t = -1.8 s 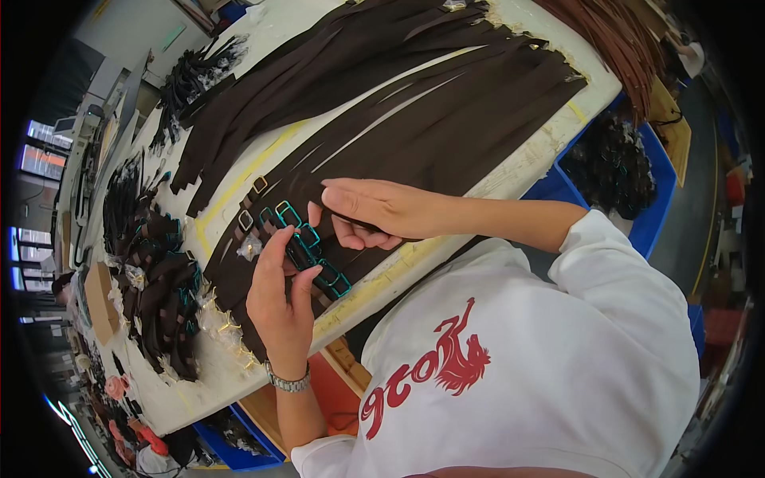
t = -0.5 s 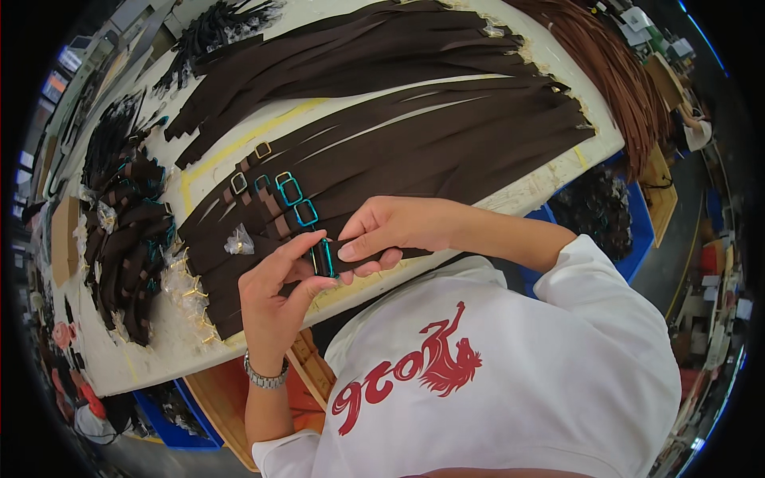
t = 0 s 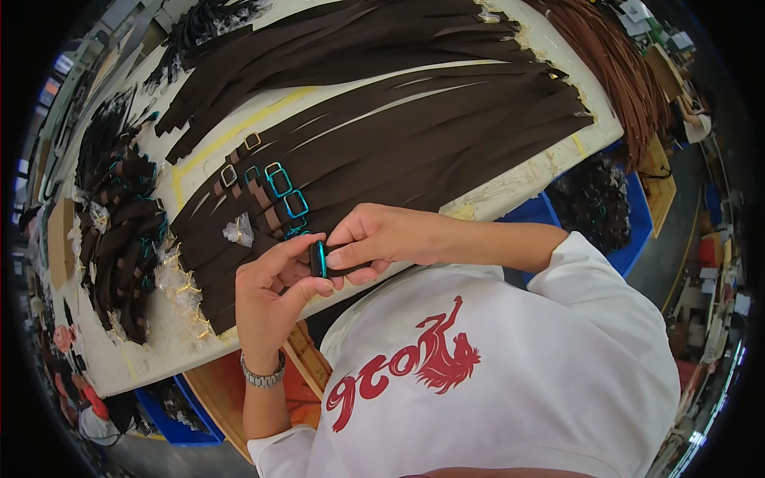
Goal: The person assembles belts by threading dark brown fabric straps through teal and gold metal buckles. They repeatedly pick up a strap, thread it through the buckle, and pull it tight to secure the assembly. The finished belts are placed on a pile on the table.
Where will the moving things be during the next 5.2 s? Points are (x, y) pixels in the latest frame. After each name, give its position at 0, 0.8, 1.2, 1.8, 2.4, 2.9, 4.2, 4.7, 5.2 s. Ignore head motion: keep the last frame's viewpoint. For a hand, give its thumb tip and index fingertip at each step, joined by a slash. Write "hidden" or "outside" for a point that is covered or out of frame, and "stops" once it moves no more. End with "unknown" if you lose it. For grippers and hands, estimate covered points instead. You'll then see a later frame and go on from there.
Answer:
long dark brown fabric strap: (344, 270) (315, 243) (278, 239) (240, 232) (403, 278) (455, 214) (452, 218) stops
short brown strap with teal buckle: (320, 259) (311, 253) (307, 241) (309, 208) (327, 321) (353, 324) (382, 344) (359, 326) (362, 337)
left hand: (330, 287)/(322, 240) (317, 266)/(295, 263) (246, 228)/(258, 231) (247, 224)/(262, 215) (303, 313)/(305, 308) (325, 332)/(325, 332) (373, 348)/(371, 358) (351, 330)/(357, 342) (359, 348)/(359, 353)
right hand: (330, 267)/(345, 286) (322, 262)/(301, 252) (322, 251)/(303, 229) (332, 209)/(338, 183) (347, 317)/(329, 312) (363, 328)/(361, 333) (380, 329)/(380, 328) (382, 347)/(355, 310) (388, 359)/(358, 322)

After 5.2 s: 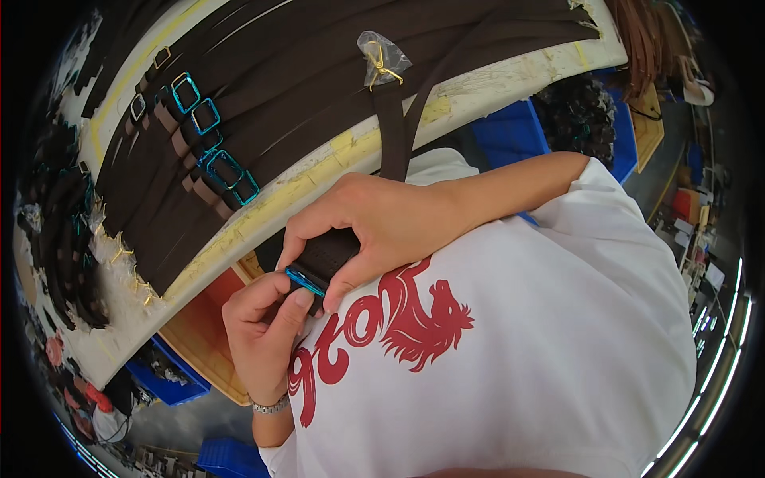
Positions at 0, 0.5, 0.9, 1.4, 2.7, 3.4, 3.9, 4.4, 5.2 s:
long dark brown fabric strap: (415, 116) (420, 111) (422, 109) (420, 103) (437, 105) (446, 98) (437, 110) (424, 120) (429, 121)
short brown strap with teal buckle: (305, 282) (309, 265) (310, 280) (316, 297) (287, 144) (300, 127) (287, 145) (290, 153) (310, 216)
left hand: (304, 295)/(306, 300) (305, 263)/(308, 275) (305, 270)/(294, 248) (283, 281)/(282, 259) (250, 176)/(268, 169) (299, 182)/(300, 178) (301, 186)/(308, 193) (293, 175)/(286, 176) (244, 214)/(232, 170)
right hand: (340, 313)/(295, 265) (341, 297)/(307, 246) (343, 312)/(310, 258) (341, 317)/(301, 279) (261, 94)/(227, 97) (261, 180)/(272, 164) (245, 93)/(226, 133) (262, 97)/(261, 165) (245, 156)/(253, 218)

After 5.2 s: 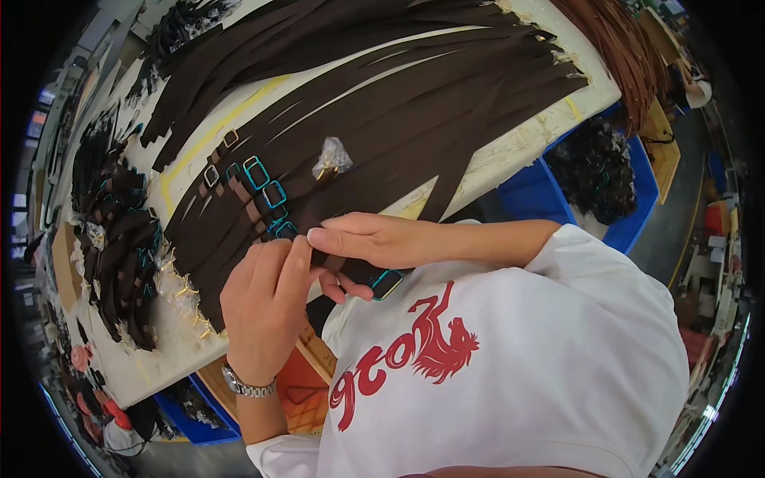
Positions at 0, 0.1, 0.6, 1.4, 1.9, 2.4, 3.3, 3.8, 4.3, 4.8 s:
long dark brown fabric strap: (438, 201) (439, 198) (464, 189) (424, 195) (463, 185) (473, 201) (471, 195) (478, 200) (390, 126) (371, 66)
short brown strap with teal buckle: (356, 270) (360, 270) (317, 249) (322, 304) (320, 322) (349, 334) (351, 348) (352, 330) (211, 237) (203, 186)
left hand: (308, 268)/(304, 234) (312, 271)/(307, 247) (261, 255)/(272, 260) (320, 323)/(301, 300) (325, 343)/(314, 319) (382, 365)/(346, 317) (375, 362)/(346, 338) (343, 349)/(333, 339) (152, 275)/(153, 299) (183, 196)/(174, 215)
right hand: (314, 225)/(314, 270) (310, 252)/(322, 283) (352, 259)/(348, 236) (365, 299)/(366, 282) (361, 314)/(340, 302) (355, 353)/(395, 349) (395, 325)/(438, 319) (385, 345)/(377, 327) (456, 72)/(489, 86) (527, 11)/(534, 15)

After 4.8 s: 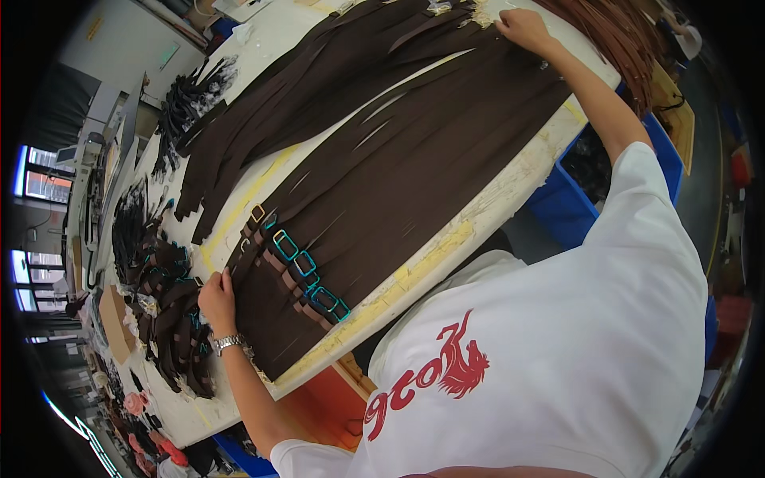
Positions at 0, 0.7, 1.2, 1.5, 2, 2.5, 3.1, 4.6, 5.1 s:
long dark brown fabric strap: hidden (281, 107) (285, 105) (271, 97) (293, 126) (296, 153) (388, 139) (413, 276) (413, 272)
left hand: (222, 269)/(217, 286) (293, 292)/(290, 289) (315, 248)/(318, 245) (321, 250)/(324, 240) (165, 267)/(172, 254) (191, 317)/(200, 302) (287, 231)/(322, 224) (228, 313)/(228, 310) (229, 310)/(230, 308)
right hand: (500, 18)/(507, 20) (253, 160)/(249, 145) (260, 149)/(259, 135) (233, 128)/(239, 125) (283, 133)/(312, 119) (450, 17)/(449, 2) (283, 233)/(288, 227) (297, 242)/(297, 267) (309, 274)/(310, 263)

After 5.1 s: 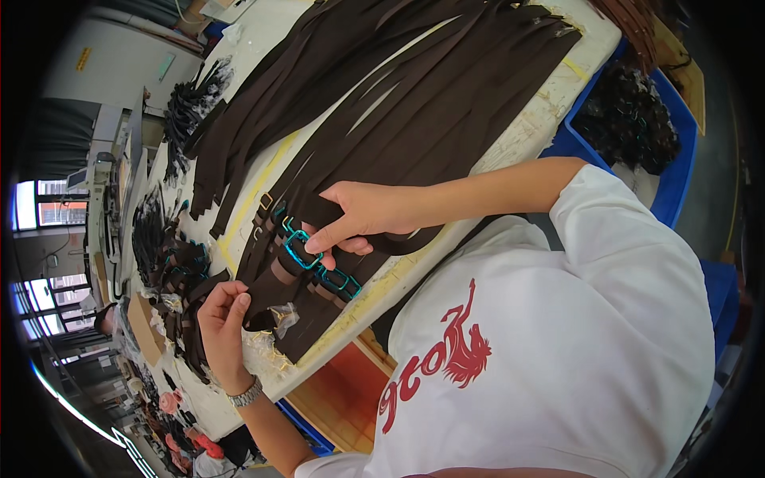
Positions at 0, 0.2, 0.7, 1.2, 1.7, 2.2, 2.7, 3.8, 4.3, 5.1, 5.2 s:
long dark brown fabric strap: (416, 241) (414, 247) (413, 252) (455, 195) (460, 209) (468, 228) (478, 230) (312, 306) (295, 359) (456, 214) (455, 218)
short brown strap with teal buckle: (283, 270) (285, 273) (315, 261) (320, 273) (350, 289) (382, 315) (395, 323) (310, 288) (345, 332) (383, 338) (384, 344)
left hand: (245, 294)/(245, 292) (245, 290)/(241, 286) (325, 277)/(304, 239) (337, 284)/(301, 253) (370, 307)/(342, 271) (395, 334)/(375, 295) (405, 343)/(390, 304) (314, 317)/(295, 304) (232, 363)/(250, 348) (367, 362)/(355, 352) (369, 361)/(363, 355)
right hand: (311, 251)/(314, 240) (318, 259)/(317, 248) (330, 269)/(341, 259) (339, 251)/(355, 275) (357, 290)/(388, 311) (392, 320)/(405, 337) (404, 324)/(419, 338) (334, 308)/(330, 290) (375, 327)/(350, 308) (401, 345)/(401, 342) (398, 345)/(400, 345)

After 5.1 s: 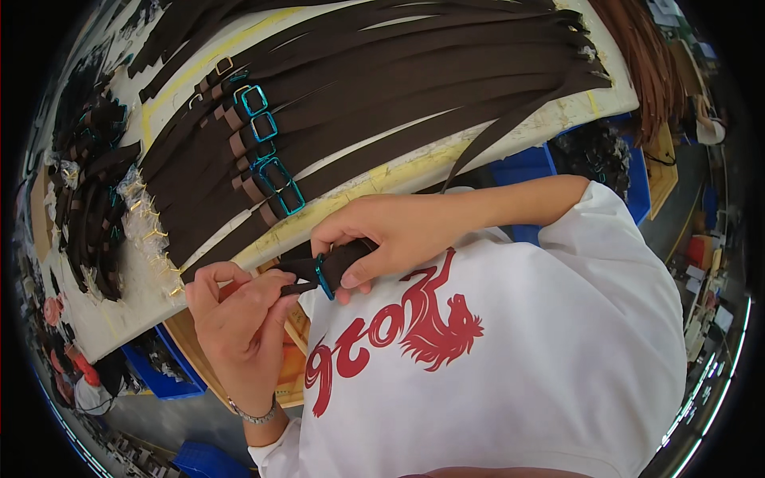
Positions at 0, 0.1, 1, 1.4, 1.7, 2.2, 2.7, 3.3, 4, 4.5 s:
long dark brown fabric strap: (469, 155) (465, 159) (454, 162) (454, 163) (460, 157) (458, 161) (453, 167) (455, 154) (346, 308) (311, 335)
short brown strap with teal buckle: (323, 275) (323, 282) (322, 278) (335, 290) (331, 287) (339, 296) (336, 287) (315, 294) (275, 293) (198, 182)
left hand: (293, 303)/(281, 285) (295, 302)/(289, 291) (310, 280)/(318, 291) (323, 293)/(326, 293) (323, 285)/(328, 274) (335, 299)/(339, 286) (313, 287)/(301, 254) (264, 309)/(273, 304) (236, 416)/(250, 416) (189, 358)/(207, 331)
right hand: (348, 290)/(343, 285) (345, 288)/(341, 289) (343, 294)/(326, 264) (363, 310)/(319, 277) (360, 309)/(317, 267) (369, 314)/(333, 278) (361, 313)/(333, 274) (346, 301)/(319, 280) (300, 296)/(298, 286) (182, 231)/(135, 169)

